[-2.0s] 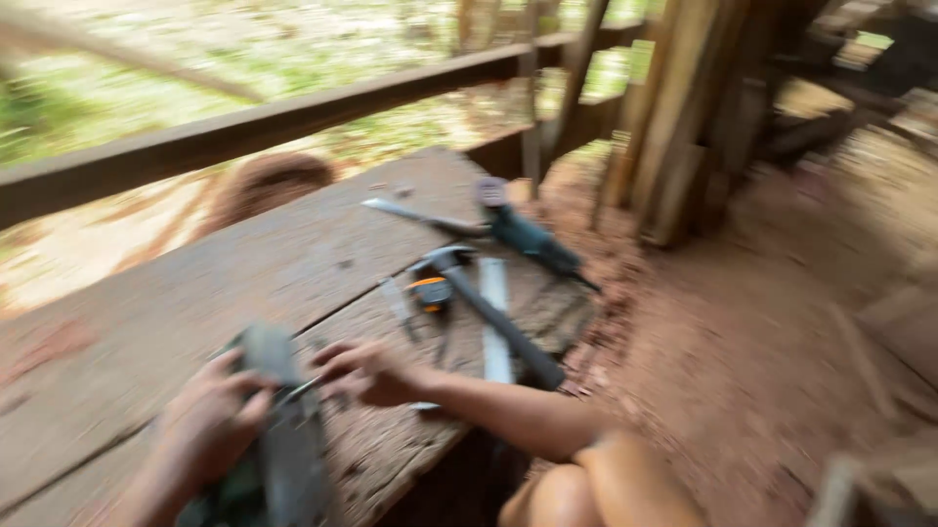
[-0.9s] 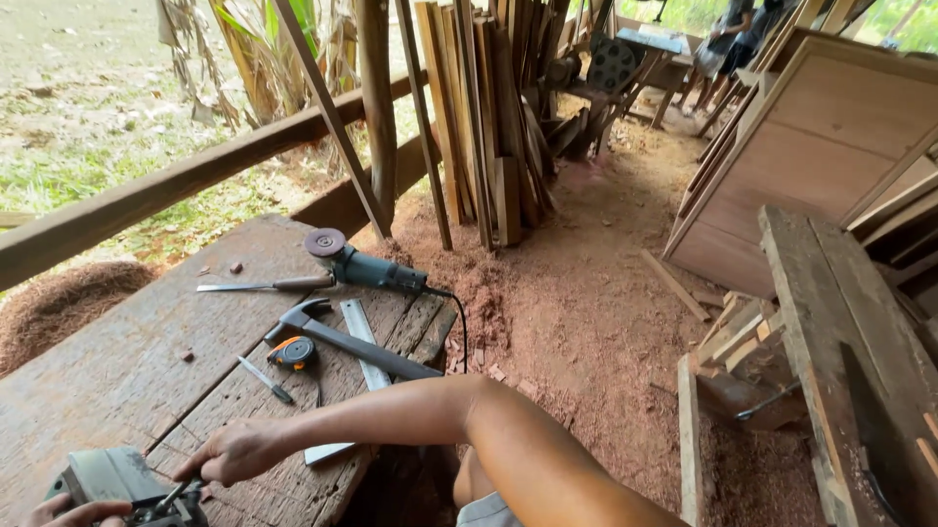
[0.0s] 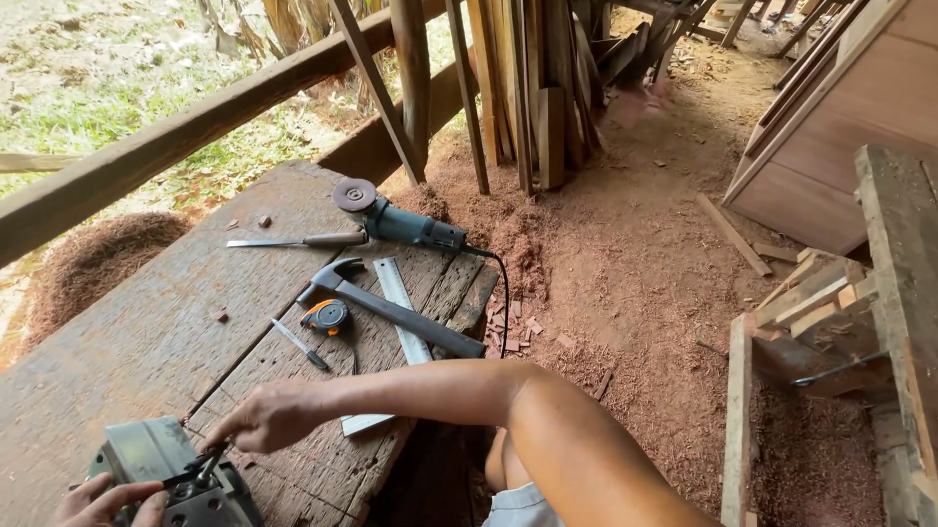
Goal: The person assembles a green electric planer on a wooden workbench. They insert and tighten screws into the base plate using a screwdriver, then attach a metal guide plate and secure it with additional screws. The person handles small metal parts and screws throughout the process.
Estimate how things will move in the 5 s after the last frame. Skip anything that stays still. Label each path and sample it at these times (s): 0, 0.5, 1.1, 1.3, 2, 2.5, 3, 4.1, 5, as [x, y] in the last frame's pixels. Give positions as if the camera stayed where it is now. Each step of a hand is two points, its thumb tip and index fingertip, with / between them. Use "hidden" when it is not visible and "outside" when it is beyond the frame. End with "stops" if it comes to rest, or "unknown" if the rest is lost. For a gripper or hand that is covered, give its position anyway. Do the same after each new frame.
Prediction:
green electric planer: [173, 486] [175, 483] outside outside outside outside outside outside outside
T-handle socket wrench: [202, 463] [209, 452] [166, 468] [196, 429] [241, 497] stops
left hand: [150, 501]/[142, 491] [168, 488]/[163, 484] [177, 486]/[172, 469] [162, 483]/[178, 465] [154, 485]/[174, 469] [157, 484]/[172, 469] [158, 484]/[175, 465] [138, 502]/[144, 485] [135, 511]/[146, 489]
right hand: [227, 450]/[202, 456] [221, 459]/[196, 437] [230, 437]/[186, 395] [257, 413]/[236, 405] [194, 461]/[217, 446] [199, 458]/[217, 442] [198, 461]/[218, 444] [180, 469]/[199, 456] [174, 476]/[196, 462]

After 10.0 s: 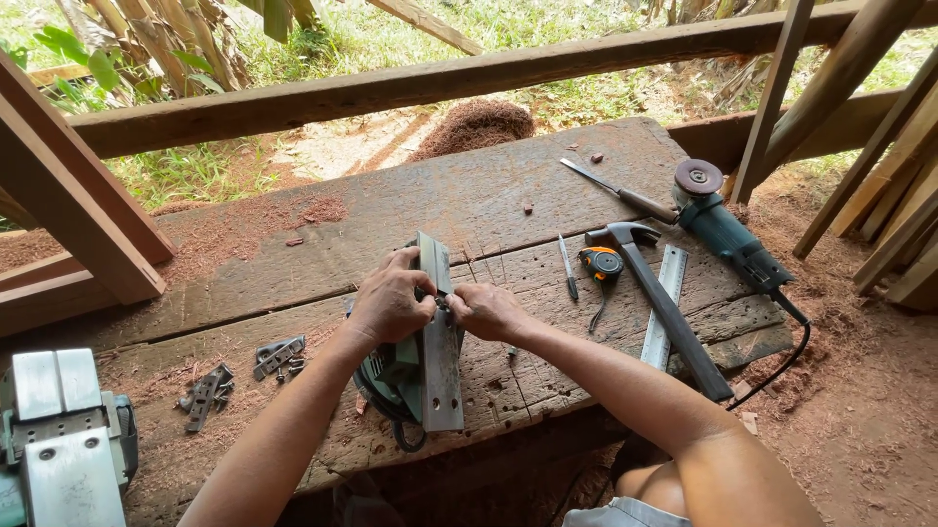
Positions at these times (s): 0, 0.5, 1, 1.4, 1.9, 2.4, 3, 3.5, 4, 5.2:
right hand: [449, 297]/[457, 307] [448, 298]/[455, 303] [448, 299]/[457, 306] [449, 299]/[457, 301] [447, 300]/[459, 305] [448, 300]/[459, 306] [447, 301]/[457, 304] [451, 307]/[456, 299] [446, 301]/[459, 305] [533, 291]/[536, 288]

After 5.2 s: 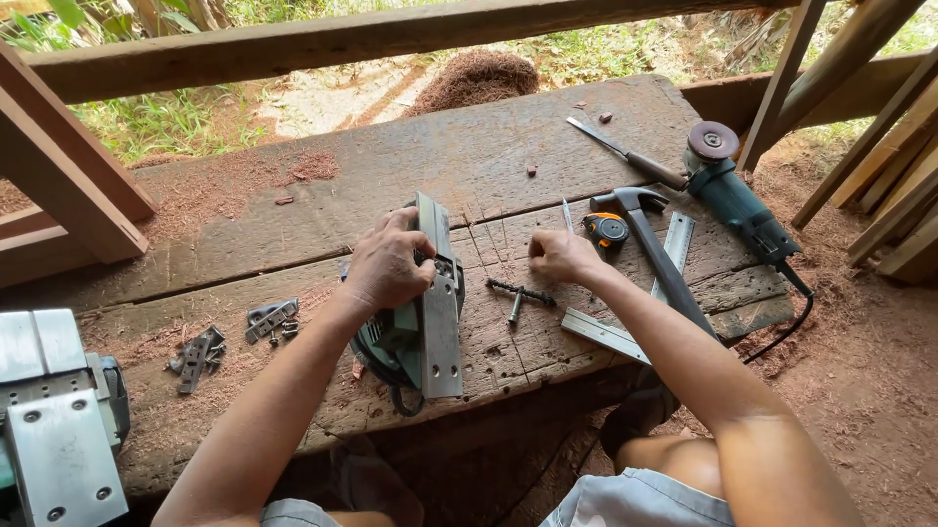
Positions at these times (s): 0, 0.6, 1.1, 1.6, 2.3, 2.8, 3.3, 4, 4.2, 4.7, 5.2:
small dark bolt: hidden hidden hidden [426, 256] [545, 256] [543, 267] stops
left hand: [427, 268]/[428, 260] [420, 242]/[419, 241] [419, 248]/[422, 236] [415, 242]/[422, 235] [421, 255]/[421, 239] [423, 253]/[422, 236] [421, 257]/[419, 236] stops
right hand: [532, 258]/[536, 255] [447, 249]/[455, 263] [433, 255]/[444, 257] [433, 265]/[439, 254] [545, 245]/[546, 247] [540, 245]/[542, 245] [441, 265]/[446, 264] stops

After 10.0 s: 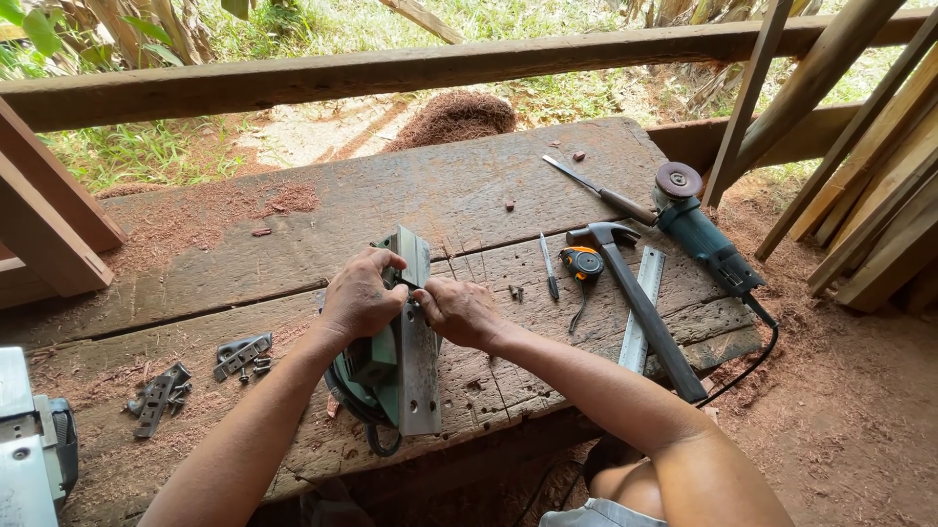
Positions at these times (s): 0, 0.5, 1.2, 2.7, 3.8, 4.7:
perforated metal blade clamp plate: hidden hidden hidden [413, 294] [415, 293] [516, 269]
right hand: [419, 292]/[430, 297] [418, 297]/[427, 293] [417, 293]/[430, 298] [418, 289]/[427, 296] [421, 296]/[428, 291] [540, 244]/[539, 250]

